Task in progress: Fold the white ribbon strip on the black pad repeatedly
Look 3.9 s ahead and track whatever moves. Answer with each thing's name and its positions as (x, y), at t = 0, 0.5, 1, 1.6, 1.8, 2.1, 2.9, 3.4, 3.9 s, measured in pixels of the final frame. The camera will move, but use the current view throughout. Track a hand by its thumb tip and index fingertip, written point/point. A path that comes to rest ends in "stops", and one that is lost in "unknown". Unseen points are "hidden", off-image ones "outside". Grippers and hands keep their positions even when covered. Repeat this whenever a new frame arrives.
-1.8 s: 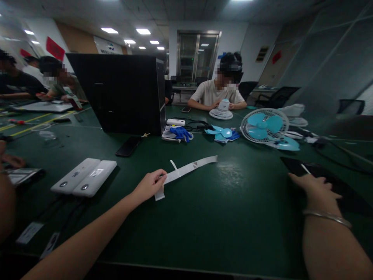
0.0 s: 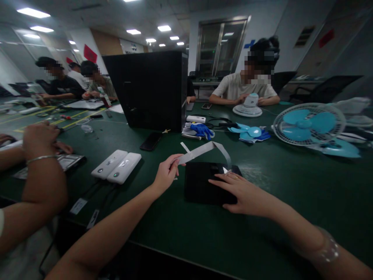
white ribbon strip: (204, 149) (202, 153) (215, 177) (218, 182) (222, 183) (222, 184) (231, 193) stops
left hand: (179, 160)/(184, 155) (181, 161)/(185, 158) (192, 175)/(197, 175) (193, 176)/(196, 179) (192, 178)/(195, 180) (192, 181)/(195, 179) (196, 189)/(196, 187) (194, 189)/(193, 186) (194, 189)/(192, 188)
right hand: (225, 206)/(210, 179) (230, 180)/(227, 162) (227, 184)/(211, 175) (224, 189)/(207, 181) (225, 188)/(209, 181) (226, 188)/(210, 182) (225, 198)/(216, 194) (223, 200)/(216, 195) (226, 203)/(215, 188)

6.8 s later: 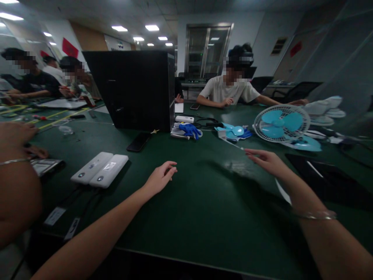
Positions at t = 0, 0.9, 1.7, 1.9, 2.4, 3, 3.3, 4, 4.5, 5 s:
white ribbon strip: (256, 156) (212, 188) (217, 201) (218, 212) (217, 208) (211, 188) (210, 183) (211, 186) stops
black pad: (325, 177) (324, 179) (259, 162) (219, 164) (196, 178) stops
left hand: (175, 168)/(177, 164) (184, 186)/(186, 185) (182, 198)/(184, 199) (182, 201)/(183, 201) (183, 197)/(182, 197) (183, 181)/(183, 183) (179, 173)/(183, 179) (178, 183)/(179, 182) (178, 185)/(178, 185) (178, 178)/(174, 180)
right hand: (249, 156)/(245, 151) (278, 162)/(294, 158) (248, 165)/(254, 154) (220, 180)/(215, 160) (206, 192)/(195, 173) (210, 194)/(195, 179) (214, 188)/(197, 180) (210, 189)/(197, 185) (205, 196)/(196, 187) (206, 198)/(198, 182)

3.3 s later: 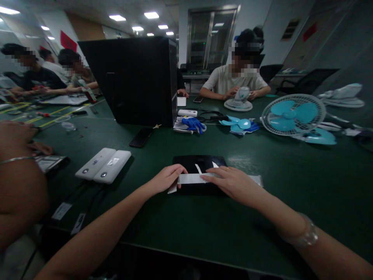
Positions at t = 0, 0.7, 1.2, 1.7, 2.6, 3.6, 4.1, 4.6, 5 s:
white ribbon strip: (216, 179) (217, 182) (219, 184) (219, 184) (242, 165) (325, 170) (319, 170) (277, 156) (217, 182)
black pad: (201, 174) (201, 174) (201, 174) (201, 174) (233, 157) (337, 169) stops
left hand: (183, 169)/(187, 175) (181, 179)/(183, 178) (182, 181)/(182, 181) (182, 174)/(178, 176) (180, 169)/(175, 173) (180, 169)/(175, 174) (180, 170)/(176, 173) (178, 166)/(179, 161) (187, 183)/(187, 168)
right hand: (219, 184)/(202, 176) (216, 185)/(201, 181) (210, 192)/(201, 182) (211, 194)/(202, 177) (232, 167)/(235, 152) (310, 161)/(328, 164) (309, 169)/(317, 169) (274, 158)/(265, 151) (221, 186)/(205, 180)

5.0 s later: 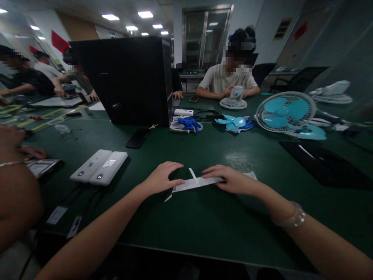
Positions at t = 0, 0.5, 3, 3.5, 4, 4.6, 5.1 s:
white ribbon strip: (213, 180) (212, 187) (213, 187) (212, 189) (214, 204) (216, 183) (216, 183)
black pad: (323, 163) (323, 163) hidden (224, 159) (200, 174) stops
left hand: (184, 182)/(184, 167) (183, 192)/(181, 185) (182, 193)/(181, 185) (183, 197)/(179, 189) (183, 199)/(179, 193) (183, 179)/(185, 178) (184, 183)/(184, 178)
right hand: (218, 184)/(201, 178) (232, 161)/(228, 151) unknown

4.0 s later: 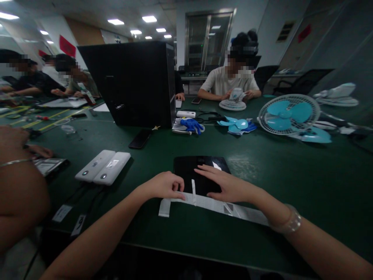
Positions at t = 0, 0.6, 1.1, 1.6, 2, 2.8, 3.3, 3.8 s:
white ribbon strip: (216, 205) (218, 184) stops
left hand: (185, 200)/(181, 194) (185, 180)/(187, 179) (186, 184)/(186, 180) (185, 186)/(184, 181) (185, 185)/(185, 181) (185, 185)/(185, 181) (184, 181)/(184, 179) (183, 172)/(175, 179)
right hand: (209, 195)/(196, 170) (211, 188)/(201, 183) (211, 188)/(201, 185) (211, 189)/(202, 185) (210, 190)/(202, 187) (209, 191)/(202, 190) (209, 191)/(200, 188) (211, 196)/(200, 169)

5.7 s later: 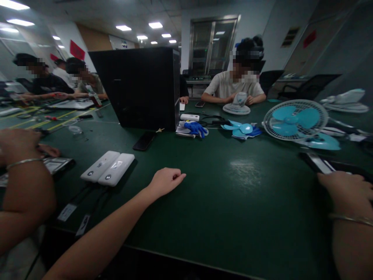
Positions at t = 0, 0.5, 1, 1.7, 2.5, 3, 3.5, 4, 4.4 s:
white ribbon strip: (332, 174) (330, 177) (289, 158) (222, 189) (222, 194) (222, 195) (223, 195) (221, 202) (217, 208)
black pad: (341, 176) (346, 177) (346, 177) (346, 177) (346, 177) (305, 168) (276, 162) (211, 176) (203, 180)
left hand: (185, 175)/(177, 183) (185, 176)/(177, 183) (184, 173)/(182, 178) (191, 190)/(191, 188) (188, 190)/(191, 188) (188, 189)/(190, 188) (188, 188)/(189, 189) (186, 195)/(189, 197) (186, 196)/(189, 196)
right hand: (319, 168)/(345, 178) (317, 171)/(341, 175) (280, 158)/(282, 152) (216, 196)/(208, 191) (278, 156)/(285, 147) unknown

